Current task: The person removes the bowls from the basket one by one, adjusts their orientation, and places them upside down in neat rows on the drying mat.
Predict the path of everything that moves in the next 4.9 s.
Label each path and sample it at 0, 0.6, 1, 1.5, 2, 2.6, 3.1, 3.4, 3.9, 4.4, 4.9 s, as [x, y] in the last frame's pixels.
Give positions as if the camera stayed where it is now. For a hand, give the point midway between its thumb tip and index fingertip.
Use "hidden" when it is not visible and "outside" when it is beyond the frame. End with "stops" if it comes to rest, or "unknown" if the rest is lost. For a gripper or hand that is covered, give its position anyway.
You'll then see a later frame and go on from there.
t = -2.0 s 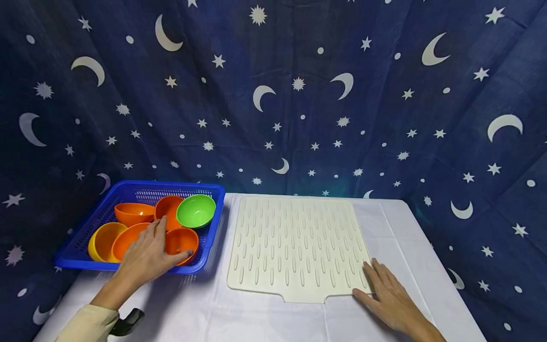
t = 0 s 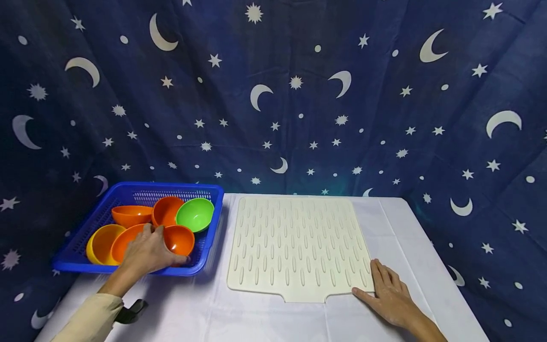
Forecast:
dark orange plastic bowl: [178, 241] [174, 235] [177, 229] [180, 221] [191, 220] [206, 217] [220, 219] [228, 219] [240, 221] [252, 218] [264, 216]
left hand: [176, 247] [171, 236] [177, 228] [181, 218] [191, 216] [207, 214] [221, 218] [228, 218] [241, 220] [253, 216] [266, 214]

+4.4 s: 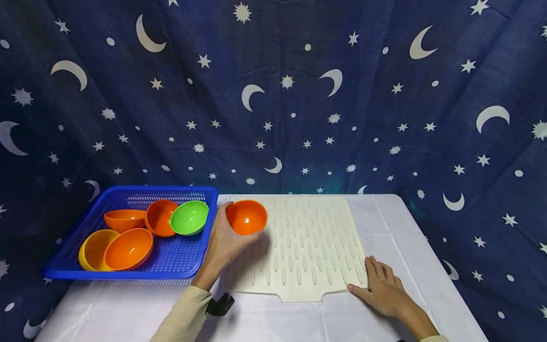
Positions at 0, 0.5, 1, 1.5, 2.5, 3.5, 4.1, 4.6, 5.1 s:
dark orange plastic bowl: [246, 219] [259, 216] [272, 215] [283, 218] [300, 222] [315, 218] [320, 212] [324, 204] [327, 206]
left hand: [247, 217] [260, 214] [273, 215] [284, 217] [301, 222] [306, 218] [311, 216] [316, 219] [320, 219]
right hand: [361, 273] [361, 273] [361, 272] [349, 246] [321, 227] [335, 221] [340, 215] [344, 215] [345, 212]

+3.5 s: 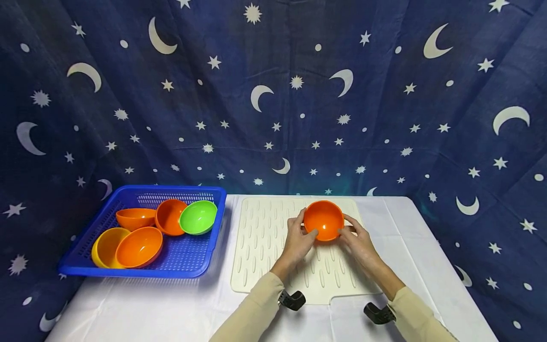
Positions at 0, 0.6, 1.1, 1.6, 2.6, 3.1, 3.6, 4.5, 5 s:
dark orange plastic bowl: [324, 220] [329, 214] [333, 207] [336, 209] stops
left hand: [314, 220] [319, 218] [325, 221] [329, 221] [336, 221] [335, 223] [333, 228] [317, 242] [292, 256]
right hand: [344, 224] [349, 217] [353, 217] [354, 215] [355, 221] [352, 221] [353, 225] [348, 250] [356, 271]

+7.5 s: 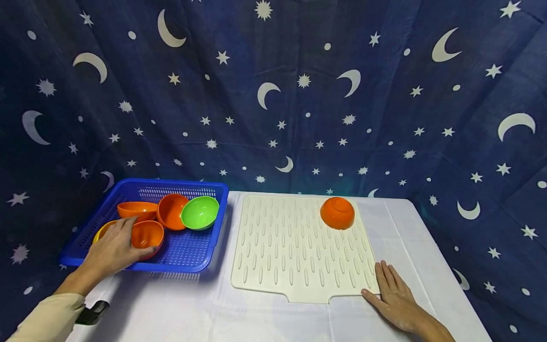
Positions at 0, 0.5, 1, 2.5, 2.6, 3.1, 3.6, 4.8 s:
light orange plastic bowl: [143, 239] [145, 239] [146, 239] [159, 230] [161, 229] [177, 231] [191, 232] [219, 238]
left hand: [147, 234] [143, 240] [144, 241] [159, 232] [161, 231] [174, 231] [190, 232] [218, 237]

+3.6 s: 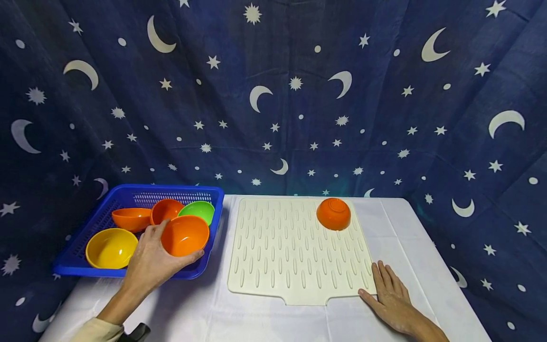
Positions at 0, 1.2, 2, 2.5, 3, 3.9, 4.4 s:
light orange plastic bowl: [185, 237] [212, 242] [244, 247] [259, 249] [272, 248] [289, 236] [291, 226]
left hand: [185, 237] [212, 241] [243, 247] [259, 249] [272, 248] [284, 234] [284, 231]
right hand: [370, 279] [370, 279] [368, 278] [369, 272] [333, 257] [308, 237] [310, 229]

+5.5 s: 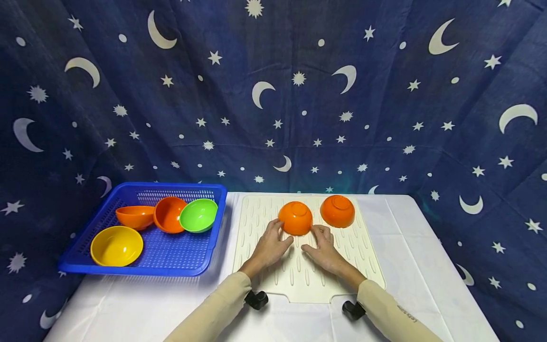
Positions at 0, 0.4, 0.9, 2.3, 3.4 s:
left hand: [289, 230] [292, 228] [294, 224] [284, 250] [222, 259]
right hand: [309, 235] [307, 236] [307, 232] [326, 269] [370, 274]

